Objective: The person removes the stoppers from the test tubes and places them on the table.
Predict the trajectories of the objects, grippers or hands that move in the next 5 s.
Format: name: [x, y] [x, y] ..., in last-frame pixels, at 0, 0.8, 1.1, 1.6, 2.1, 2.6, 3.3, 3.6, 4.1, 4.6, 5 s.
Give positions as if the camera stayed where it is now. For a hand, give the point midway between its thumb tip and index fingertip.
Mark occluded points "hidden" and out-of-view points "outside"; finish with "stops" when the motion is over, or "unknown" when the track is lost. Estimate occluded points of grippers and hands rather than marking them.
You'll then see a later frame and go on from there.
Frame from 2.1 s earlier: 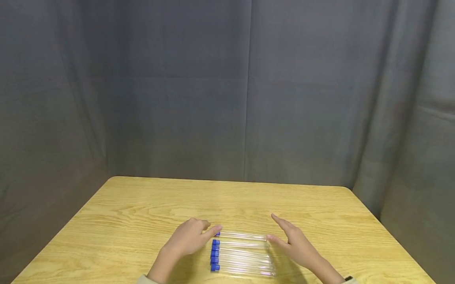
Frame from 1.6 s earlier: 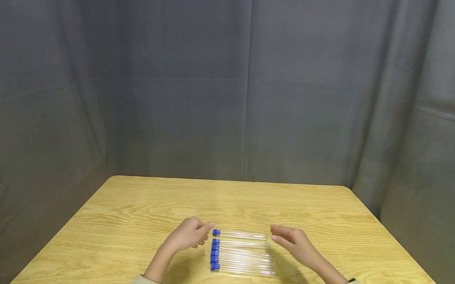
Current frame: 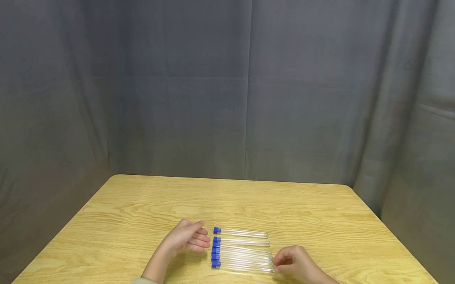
clear test tube: [247, 268] [246, 271] [246, 272] [246, 270] [245, 251] [249, 237] [249, 228] stops
blue stopper: [215, 264] [215, 269] [215, 269] [216, 267] [216, 247] [221, 228] [221, 224] stops
left hand: [209, 223] [208, 223] [208, 224] [209, 226] [210, 224] [212, 220] [218, 217] [220, 215] [225, 218] stops
right hand: [272, 259] [268, 267] [268, 267] [268, 265] [270, 251] [273, 238] [273, 226] stops

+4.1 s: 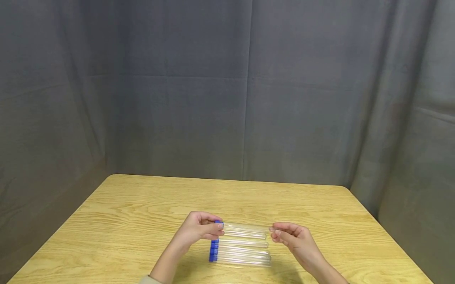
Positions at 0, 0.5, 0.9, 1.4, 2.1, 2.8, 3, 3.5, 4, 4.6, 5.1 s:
left hand: [224, 219] [225, 220] [225, 219] [224, 219] [223, 217] [221, 215] [221, 215] [220, 214] [220, 214] [217, 212] [215, 212]
right hand: [271, 223] [271, 224] [271, 225] [271, 226] [271, 226] [271, 228] [272, 228] [271, 226] [272, 228] [274, 230] [273, 233]

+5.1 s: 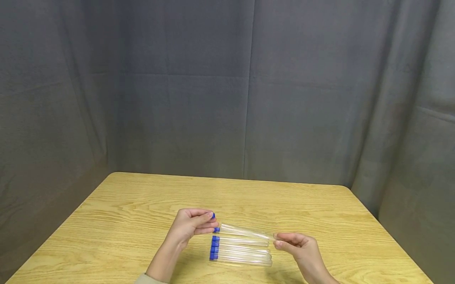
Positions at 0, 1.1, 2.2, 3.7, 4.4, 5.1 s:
clear test tube: [249, 233] [245, 256] [245, 264] [244, 268] [244, 268] [244, 273]
blue stopper: [213, 215] [211, 217] [211, 220] [212, 221] [214, 229] [212, 239]
left hand: [216, 211] [215, 212] [215, 215] [215, 216] [218, 223] [216, 233]
right hand: [273, 232] [268, 249] [267, 257] [267, 264] [266, 261] [273, 251]

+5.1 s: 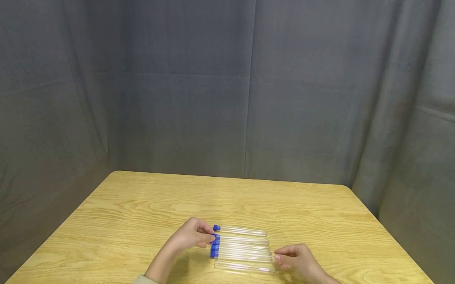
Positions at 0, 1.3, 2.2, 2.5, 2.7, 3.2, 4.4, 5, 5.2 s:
blue stopper: [213, 237] [206, 252] [208, 264] stops
left hand: [217, 232] [209, 246] [209, 256] [210, 257] [210, 256] [210, 254] [214, 234] stops
right hand: [273, 249] [273, 250] [272, 251] [273, 251] [273, 251] [274, 250] [266, 250] [265, 253] [265, 255]

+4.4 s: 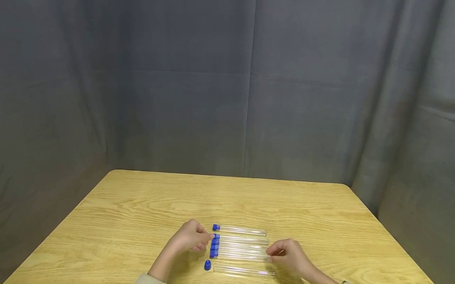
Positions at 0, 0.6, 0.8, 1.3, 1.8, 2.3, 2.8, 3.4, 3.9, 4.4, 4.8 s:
clear test tube: [244, 256] [244, 256] [243, 256] [243, 258] [244, 257] [246, 240] [250, 227] [250, 224] stops
blue stopper: [214, 254] [214, 254] [214, 254] [213, 255] [213, 256] [218, 232] [222, 220] [221, 220] stops
left hand: [214, 234] [213, 233] [214, 234] [213, 233] [212, 233] [214, 228] [219, 214] [221, 209] [224, 214] stops
right hand: [265, 250] [265, 253] [265, 254] [263, 257] [264, 253] [268, 240] [273, 229] [274, 222] stops

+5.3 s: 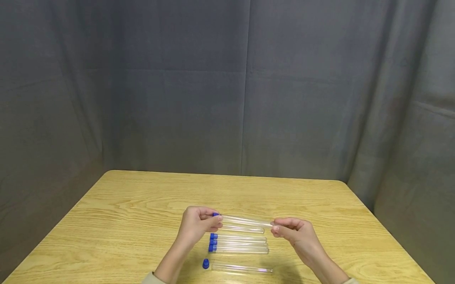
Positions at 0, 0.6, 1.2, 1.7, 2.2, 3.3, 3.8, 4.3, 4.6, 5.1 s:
clear test tube: [247, 220] [245, 217] [246, 218] [249, 221] [247, 228] [245, 246] [244, 250] [244, 253] [243, 256] [242, 259]
left hand: [222, 211] [221, 205] [218, 205] [215, 203] stops
right hand: [271, 219] [271, 219] [273, 220] [273, 223] [272, 228] [267, 241] [265, 244] [266, 246] [263, 249] [261, 253]

